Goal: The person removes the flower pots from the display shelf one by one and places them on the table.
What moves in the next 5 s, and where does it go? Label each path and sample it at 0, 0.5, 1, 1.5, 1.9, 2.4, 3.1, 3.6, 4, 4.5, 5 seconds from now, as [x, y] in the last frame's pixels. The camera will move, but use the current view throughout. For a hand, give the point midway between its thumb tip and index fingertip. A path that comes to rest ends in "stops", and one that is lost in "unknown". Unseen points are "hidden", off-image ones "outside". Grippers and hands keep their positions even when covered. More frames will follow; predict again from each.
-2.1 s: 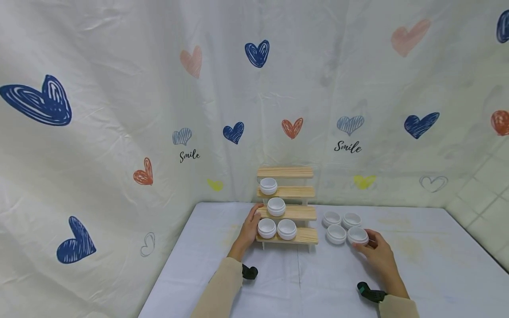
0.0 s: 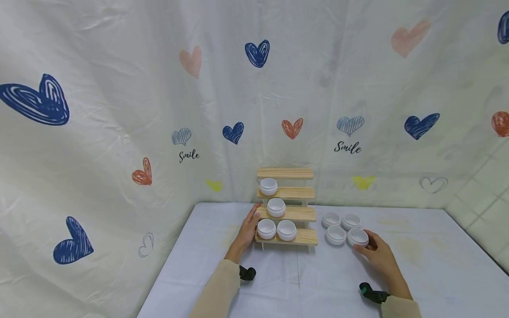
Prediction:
right hand: [367, 238] [367, 238] [367, 238] [368, 236] [370, 232] [350, 218] [314, 219] [293, 192] [285, 186] [280, 186] [277, 186]

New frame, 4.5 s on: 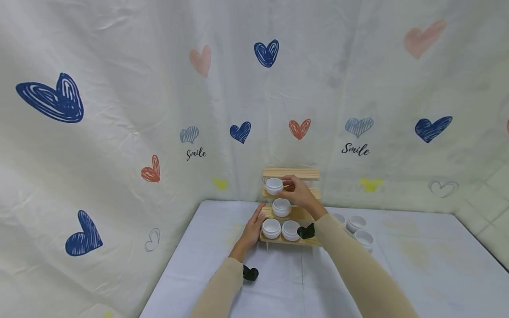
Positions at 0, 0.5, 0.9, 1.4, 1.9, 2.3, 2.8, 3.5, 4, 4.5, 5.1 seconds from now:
small white flower pot: [274, 185] [274, 186] [274, 186] [277, 186] [281, 186] [286, 189] [298, 196] [312, 209] [316, 218] [321, 228] [330, 238]
right hand: [286, 186] [283, 186] [282, 187] [284, 187] [289, 187] [293, 189] [304, 198] [319, 211] [323, 220] [328, 229] [338, 239]

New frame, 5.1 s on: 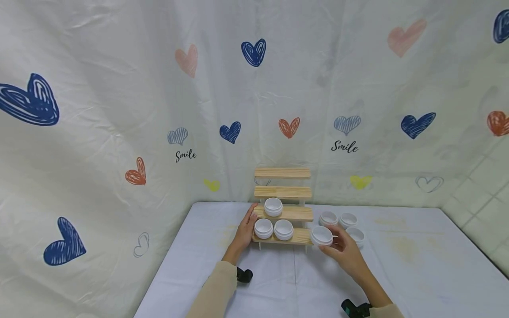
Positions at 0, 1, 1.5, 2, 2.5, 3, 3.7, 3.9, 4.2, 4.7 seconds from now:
small white flower pot: [321, 236] [331, 248] [334, 251] stops
right hand: [328, 237] [338, 248] [341, 251] stops

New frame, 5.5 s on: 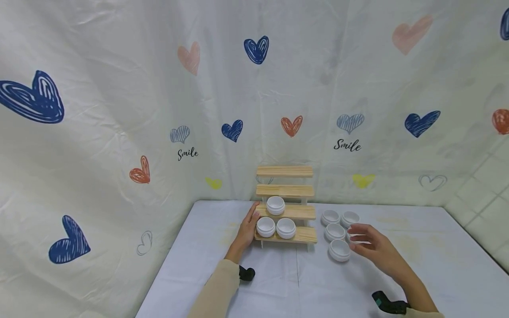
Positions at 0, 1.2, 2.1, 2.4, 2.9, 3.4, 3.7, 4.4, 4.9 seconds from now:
right hand: [357, 236] [315, 208] [293, 199] [292, 201] [289, 204] [285, 204] stops

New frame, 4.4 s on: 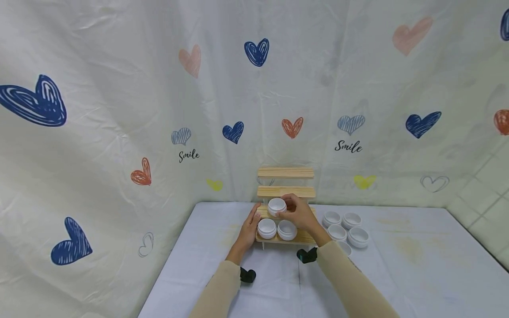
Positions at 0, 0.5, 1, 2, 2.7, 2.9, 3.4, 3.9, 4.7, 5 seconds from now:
small white flower pot: [277, 207] [278, 208] [279, 207] [270, 207] [280, 208] [283, 210] [292, 215] [302, 222] [314, 224] [320, 224]
right hand: [285, 207] [285, 208] [287, 207] [277, 207] [287, 207] [287, 209] [298, 216] [308, 222] [321, 225] [327, 224]

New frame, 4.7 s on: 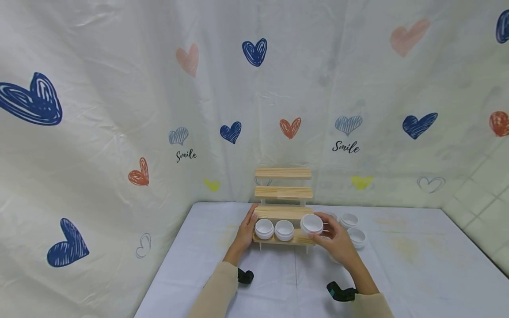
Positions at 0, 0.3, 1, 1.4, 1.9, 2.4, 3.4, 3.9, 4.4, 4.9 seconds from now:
small white flower pot: [312, 224] [317, 224] [341, 227] [350, 230] [357, 236] [360, 243] [365, 252] stops
right hand: [318, 225] [324, 224] [348, 226] [357, 230] [365, 235] [367, 241] [373, 252] stops

